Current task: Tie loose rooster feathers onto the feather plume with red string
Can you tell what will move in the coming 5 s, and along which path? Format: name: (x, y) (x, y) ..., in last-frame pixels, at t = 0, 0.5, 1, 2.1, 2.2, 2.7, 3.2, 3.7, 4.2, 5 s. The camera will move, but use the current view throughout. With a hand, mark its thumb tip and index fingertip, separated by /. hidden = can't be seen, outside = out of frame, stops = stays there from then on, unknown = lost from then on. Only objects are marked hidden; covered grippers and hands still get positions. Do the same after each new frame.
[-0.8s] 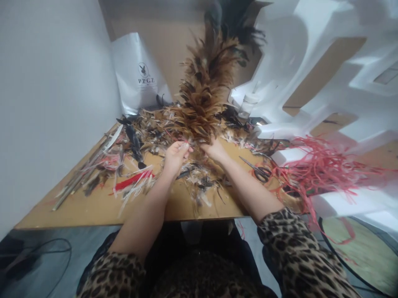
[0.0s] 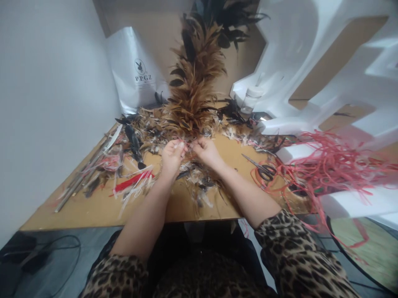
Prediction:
brown and black feather plume: (200, 70) (207, 73) (216, 66) (204, 79) (201, 80) (175, 76) (176, 74) (175, 74) (180, 76) (192, 72)
red binding string: (185, 145) (181, 143) (191, 145) (192, 145) (193, 144) (192, 143) (194, 143) (194, 143) (187, 143) (178, 138)
small dark brown feather: hidden hidden hidden hidden hidden hidden hidden (261, 126) (203, 128) (187, 136)
left hand: (186, 143)/(182, 144) (184, 145)/(181, 143) (187, 144)/(188, 142) (191, 143)/(193, 146) (190, 142)/(191, 147) (180, 139)/(178, 146) (180, 140)/(178, 145) (180, 139)/(178, 144) (181, 140)/(180, 145) (185, 142)/(185, 144)
right hand: (191, 145)/(193, 150) (184, 145)/(186, 150) (188, 142)/(190, 146) (190, 146)/(195, 148) (191, 146)/(196, 151) (233, 152)/(237, 158) unknown

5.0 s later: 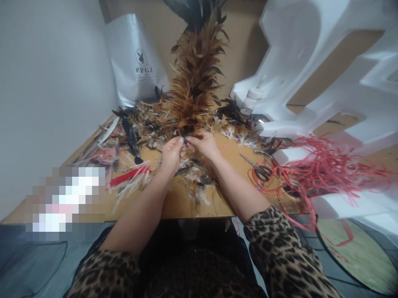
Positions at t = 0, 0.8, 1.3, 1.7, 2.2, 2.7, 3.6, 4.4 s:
brown and black feather plume: (198, 66) (195, 70) (234, 86) (251, 107) (200, 68) (208, 78) (216, 73) (208, 71)
red binding string: (178, 134) (181, 140) (231, 122) (212, 132) (188, 144) (192, 148) (191, 147) (194, 151)
left hand: (185, 138)/(185, 140) (183, 139)/(183, 141) (189, 146)/(194, 146) (194, 151)/(196, 145) (185, 136)/(182, 140) (189, 139)/(186, 143) (190, 147)/(189, 139) (192, 142)/(192, 137)
right hand: (186, 138)/(187, 138) (183, 145)/(184, 152) (187, 139)/(187, 138) (176, 135)/(181, 133) (202, 145)/(203, 147) (190, 146)/(190, 147) (189, 143)/(191, 143) unknown

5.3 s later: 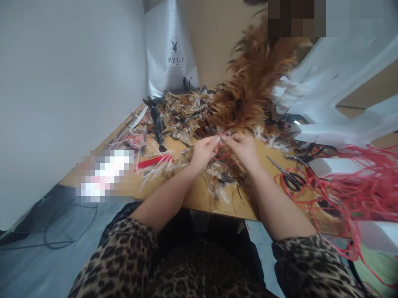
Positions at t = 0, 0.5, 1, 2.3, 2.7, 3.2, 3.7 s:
brown and black feather plume: (258, 70) (238, 67) (237, 62) (235, 67) (241, 67) (227, 68) (259, 71)
red binding string: (224, 146) (225, 144) (218, 137) (212, 146) (213, 145) (209, 142) (214, 135)
small tan feather with white fluff: hidden hidden (278, 144) (214, 132) (215, 132) (213, 131) hidden
left hand: (222, 137)/(223, 138) (216, 134)/(215, 138) (215, 134)/(213, 137) (212, 133)/(213, 137) (217, 135)/(217, 138) (214, 132)/(213, 134) (213, 140)/(217, 135)
right hand: (222, 136)/(226, 145) (241, 158)/(243, 165) (277, 141)/(279, 142) (214, 134)/(217, 134) (215, 135)/(219, 134) (215, 136)/(216, 140) (214, 139)/(214, 147)

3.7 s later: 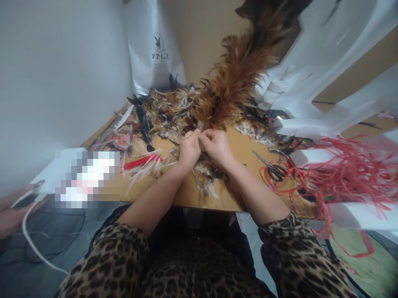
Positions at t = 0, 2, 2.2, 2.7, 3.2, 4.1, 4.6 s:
brown and black feather plume: (239, 68) (250, 49) (236, 60) (228, 64) (230, 60) (250, 63) (242, 52)
red binding string: (201, 132) (202, 147) (203, 144) (203, 138) (203, 139) (203, 130) (208, 132)
left hand: (200, 137)/(204, 133) (210, 137)/(203, 144) (206, 132)/(201, 142) (203, 130)/(202, 140) (205, 132)/(203, 138) (203, 137)/(204, 129) (210, 134)/(211, 135)
right hand: (200, 136)/(201, 144) (210, 135)/(210, 137) (210, 136)/(208, 132) (203, 135)/(207, 141) (206, 135)/(207, 140) (202, 130)/(205, 136) (208, 133)/(210, 140)

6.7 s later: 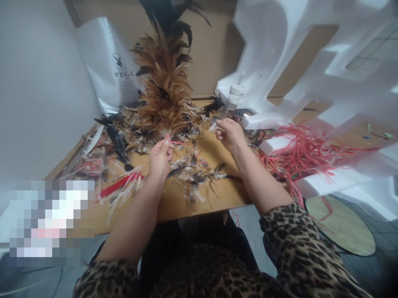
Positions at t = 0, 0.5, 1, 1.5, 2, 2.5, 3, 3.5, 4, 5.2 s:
brown and black feather plume: (164, 76) (165, 73) (169, 72) (173, 71) (167, 73) (182, 84) (203, 80) (249, 99) (184, 76) (180, 84)
red binding string: (177, 142) (167, 139) hidden hidden hidden hidden hidden hidden (176, 147) (176, 148)
small gray-brown feather: (225, 113) (171, 134) (170, 138) (171, 139) (171, 139) hidden hidden hidden hidden hidden
right hand: (215, 121)/(224, 126) (173, 137)/(178, 139) (171, 134)/(175, 139) (171, 136)/(176, 140) (173, 137)/(174, 137) (172, 143)/(175, 149) (171, 144)/(172, 145) (175, 140)/(178, 137) (188, 136)/(188, 136) (180, 146)/(184, 142)

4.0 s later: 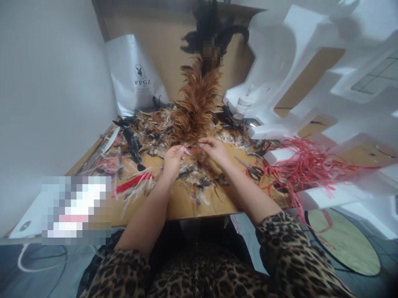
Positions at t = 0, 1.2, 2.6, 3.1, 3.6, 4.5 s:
brown and black feather plume: (200, 91) (195, 97) (184, 93) (179, 93) (176, 91) (186, 90)
red binding string: (187, 152) (187, 153) (194, 148) (190, 147) (193, 146) hidden
small light brown feather: hidden hidden hidden (241, 139) (225, 140) (184, 144)
right hand: (200, 143)/(199, 143) (191, 152)/(194, 148) (233, 149)/(235, 153) (237, 140)/(241, 141) unknown

